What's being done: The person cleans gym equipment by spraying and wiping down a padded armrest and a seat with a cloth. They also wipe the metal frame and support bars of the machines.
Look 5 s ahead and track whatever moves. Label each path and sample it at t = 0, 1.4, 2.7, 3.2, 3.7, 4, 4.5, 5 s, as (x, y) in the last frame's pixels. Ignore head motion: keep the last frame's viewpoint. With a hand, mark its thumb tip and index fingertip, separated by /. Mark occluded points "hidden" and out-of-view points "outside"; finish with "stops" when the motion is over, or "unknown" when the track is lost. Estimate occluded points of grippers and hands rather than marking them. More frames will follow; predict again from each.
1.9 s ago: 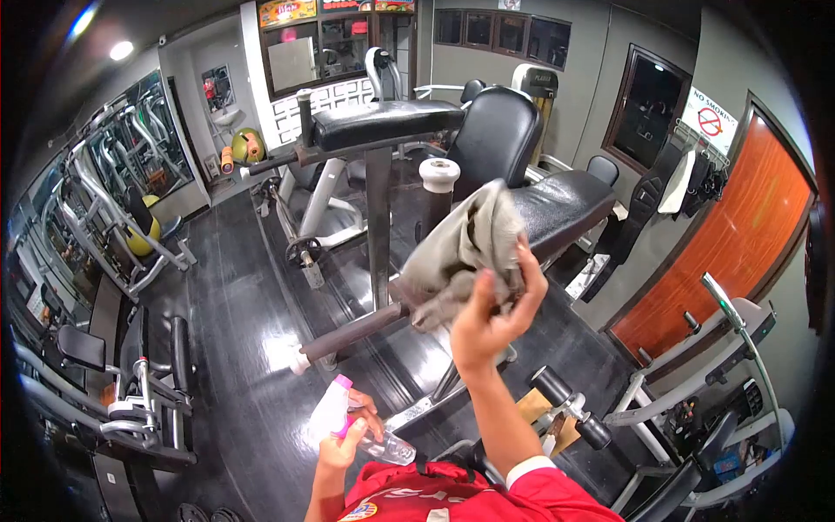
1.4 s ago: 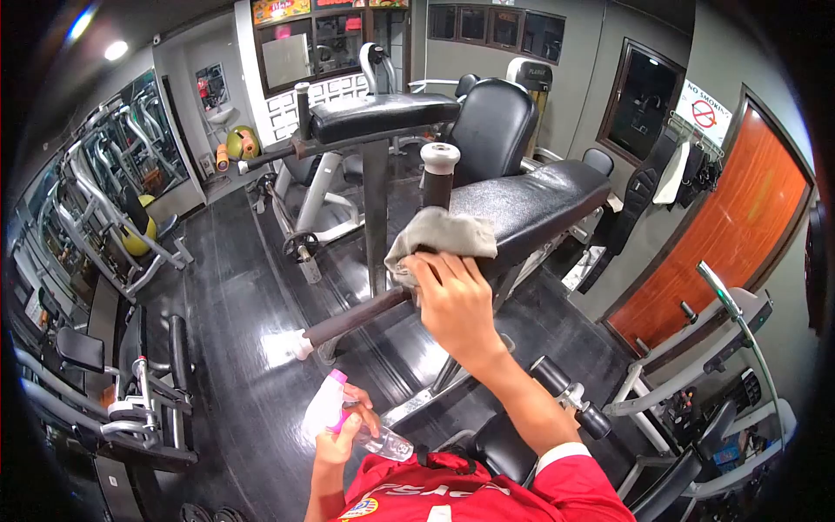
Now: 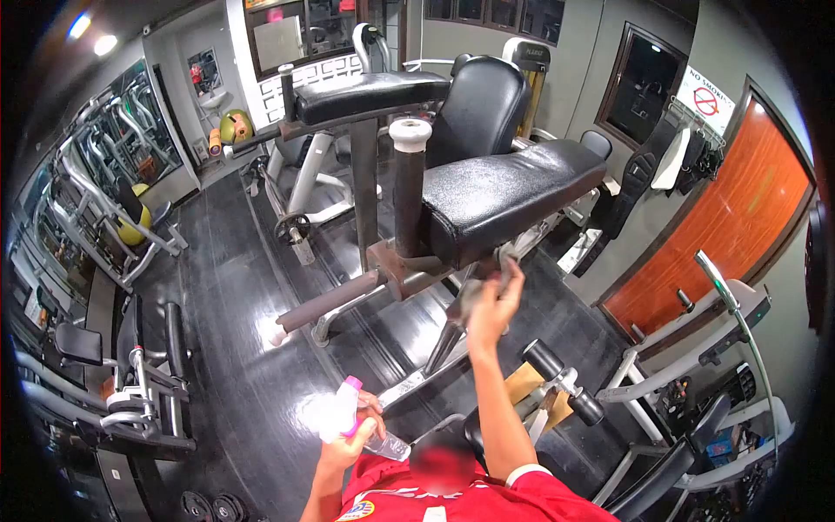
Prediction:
grey cleaning cloth: (483, 281) (518, 252) (433, 303) (601, 204) (551, 230) (502, 263) (542, 357) (544, 375)
clear spray bottle with pink nozzle: (361, 423) (421, 418) (472, 404) (455, 400) (469, 376) (469, 364) (466, 361) (456, 378)
left hand: (374, 423)/(368, 399) (437, 420)/(430, 394) (486, 410)/(485, 383) (470, 402)/(464, 377) (485, 375)/(477, 354) (487, 361)/(478, 345) (483, 349)/(474, 348) (471, 366)/(464, 367)
right hand: (500, 279)/(510, 266) (498, 275)/(503, 253) (446, 326)/(434, 310) (605, 202)/(607, 200) (557, 239)/(569, 219) (504, 274)/(516, 259) (547, 358)/(556, 351) (551, 375)/(561, 368)

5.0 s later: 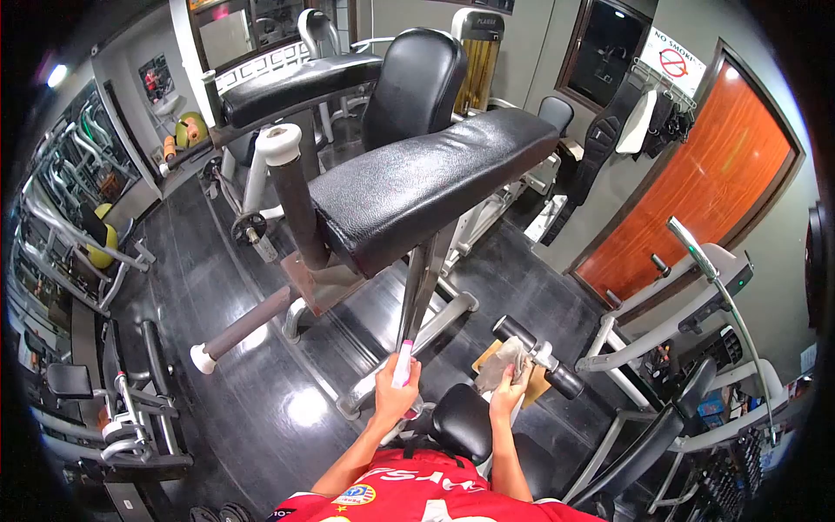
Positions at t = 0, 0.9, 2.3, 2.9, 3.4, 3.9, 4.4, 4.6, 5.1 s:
grey cleaning cloth: (504, 364) (467, 237) (436, 267) (426, 286) (443, 250) (387, 321) (410, 282) (402, 301) (456, 253)
clear spray bottle with pink nozzle: (404, 377) (407, 391) (401, 399) (385, 404) (384, 403) (382, 401) (378, 400) (377, 402) (389, 399)
left hand: (419, 365)/(413, 366) (424, 383)/(419, 375) (418, 390)/(415, 381) (400, 397)/(398, 388) (400, 395)/(397, 387) (398, 395)/(396, 387) (392, 394)/(389, 386) (391, 395)/(388, 387) (407, 392)/(404, 383)
right hand: (511, 365)/(521, 355) (452, 253)/(464, 239) (423, 273)/(439, 268) (410, 300)/(415, 284) (406, 263)/(410, 249) (394, 308)/(402, 303) (412, 282)/(409, 271) (410, 300)/(406, 292) (461, 255)/(471, 249)

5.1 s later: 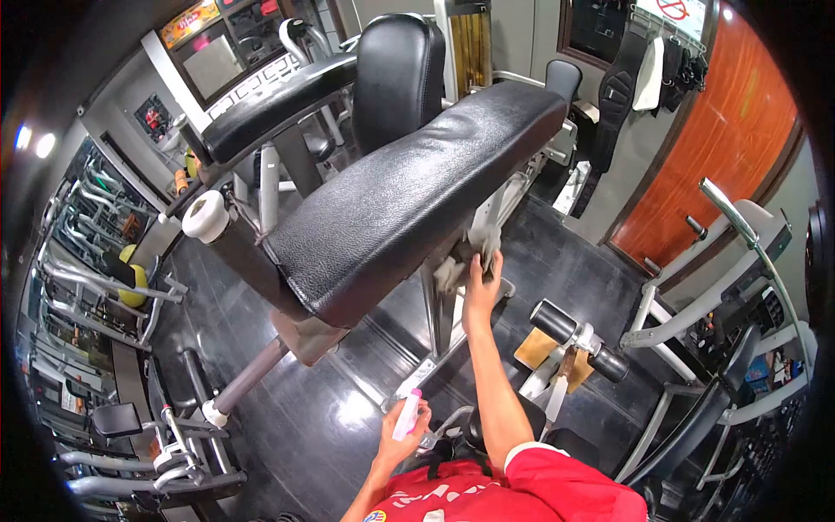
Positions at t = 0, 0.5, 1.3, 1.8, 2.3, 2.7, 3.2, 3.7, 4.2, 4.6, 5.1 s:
grey cleaning cloth: (470, 257) (466, 251) (475, 233) (448, 291) (444, 295) (469, 237) (456, 265) (446, 286) (440, 297) (442, 269) (401, 299)
clear spray bottle with pink nozzle: (411, 423) (412, 419) (416, 421) (405, 427) (401, 427) (397, 426) (408, 417) (409, 417) (399, 426) (397, 429) (389, 435)
left hand: (429, 415)/(425, 405) (428, 409)/(426, 399) (430, 410)/(427, 399) (420, 417)/(415, 406) (415, 416)/(411, 407) (413, 416)/(408, 406) (424, 410)/(419, 397) (425, 411)/(425, 396) (417, 417)/(413, 405) (411, 419)/(405, 409) (401, 422)/(396, 412)
right hand: (475, 259)/(486, 250) (469, 244)/(477, 239) (479, 226)/(476, 215) (440, 297)/(457, 292) (438, 299)/(458, 296) (477, 222)/(485, 210) (444, 269)/(455, 253) (431, 302)/(439, 293) (429, 319)/(432, 306) (426, 292)/(426, 275) (416, 278)/(404, 272)

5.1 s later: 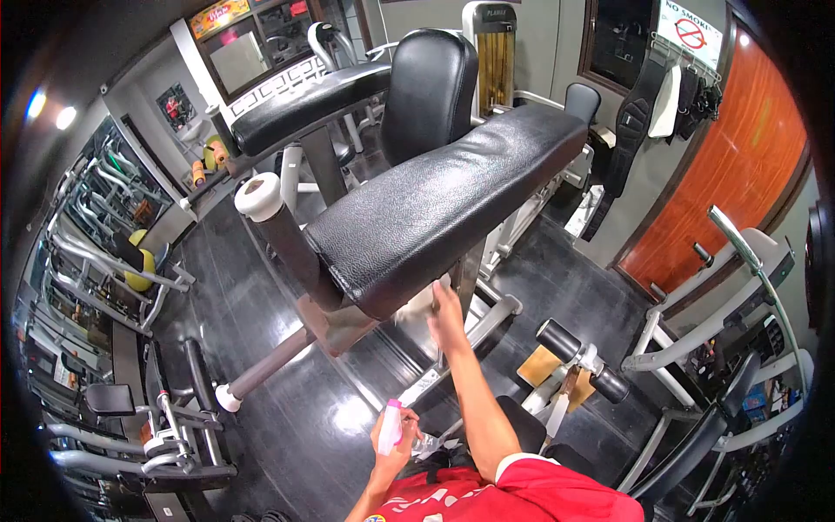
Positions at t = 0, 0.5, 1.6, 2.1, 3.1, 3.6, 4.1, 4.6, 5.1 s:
grey cleaning cloth: (420, 303) (434, 317) (492, 243) (422, 347) (248, 208) (314, 302) (364, 356) (356, 341) (443, 397)
clear spray bottle with pink nozzle: (399, 435) (401, 430) (409, 424) (368, 438) (319, 454) (320, 447) (323, 447) (355, 451) (385, 452)
left hand: (413, 422)/(408, 412) (412, 418)/(407, 409) (424, 412)/(422, 406) (378, 428)/(374, 418) (328, 446)/(322, 434) (332, 441)/(325, 427) (338, 447)/(323, 427) (376, 456)/(363, 436) (400, 457)/(398, 445)
right hand: (436, 284)/(425, 278) (447, 305)/(439, 300) (487, 251)/(502, 239) (422, 359)/(430, 338) (253, 211)/(252, 176) (325, 312)/(328, 274) (371, 377)/(364, 358) (376, 366)/(367, 349) (456, 394)/(457, 378)

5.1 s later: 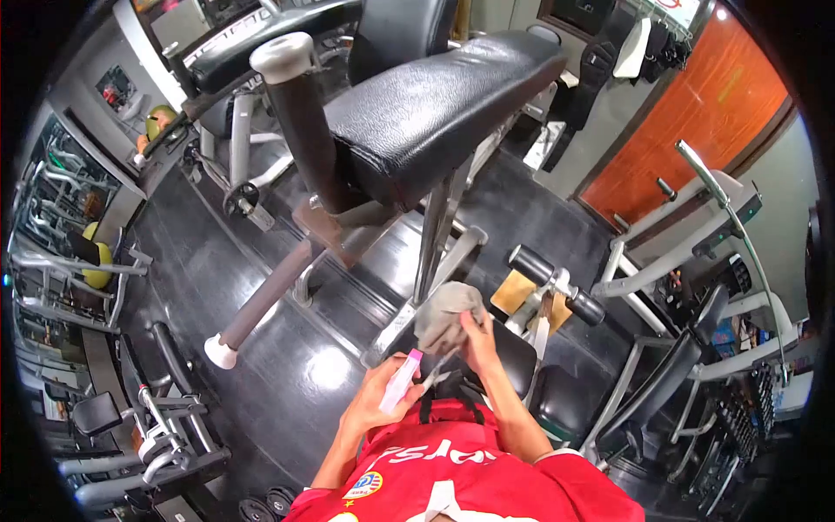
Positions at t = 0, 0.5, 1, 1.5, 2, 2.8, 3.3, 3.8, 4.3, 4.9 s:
grey cleaning cloth: (446, 317) (527, 358) (566, 391) (557, 433) (552, 466) (554, 424) (566, 402) (572, 400) (569, 398) (572, 388)
clear spray bottle with pink nozzle: (402, 384) (416, 381) (449, 403) (458, 447) (452, 452) (463, 418) (474, 415) (488, 420) (474, 411) (484, 409)
left hand: (419, 387)/(415, 373) (432, 382)/(431, 376) (471, 398)/(469, 392) (474, 442)/(471, 438) (469, 447)/(466, 444) (482, 411)/(477, 406) (488, 403)/(484, 403) (502, 408)/(497, 407) (490, 400)/(483, 401) (499, 399)/(493, 399)
right hand: (460, 311)/(457, 295) (546, 358)/(545, 346) (587, 392)/(586, 379) (574, 434)/(571, 421) (570, 465)/(568, 453) (571, 425)/(569, 414) (581, 400)/(578, 390) (588, 398)/(585, 389) (584, 397)/(582, 387) (586, 387)/(584, 378)

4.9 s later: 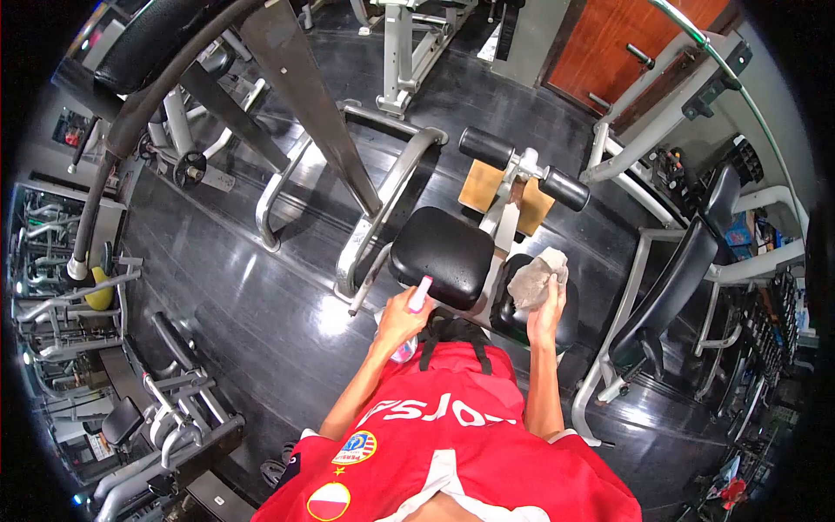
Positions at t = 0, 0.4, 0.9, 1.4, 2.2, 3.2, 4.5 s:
grey cleaning cloth: (536, 279) (509, 236) (421, 207) (465, 217) (500, 242) (460, 312) (385, 242)
clear spray bottle with pink nozzle: (412, 316) (407, 308) (405, 314) (399, 315) (392, 327) (344, 333) (334, 345)
left hand: (430, 300)/(424, 302) (426, 296)/(423, 295) (422, 305)/(421, 302) (416, 307)/(414, 304) (408, 321)/(407, 316) (359, 328)/(359, 320) (346, 336)/(345, 330)
right hand: (555, 276)/(553, 264) (516, 234)/(522, 228) (420, 215)/(418, 205) (464, 218)/(466, 211) (497, 243)/(504, 242) (460, 305)/(477, 308) (387, 272)/(384, 268)

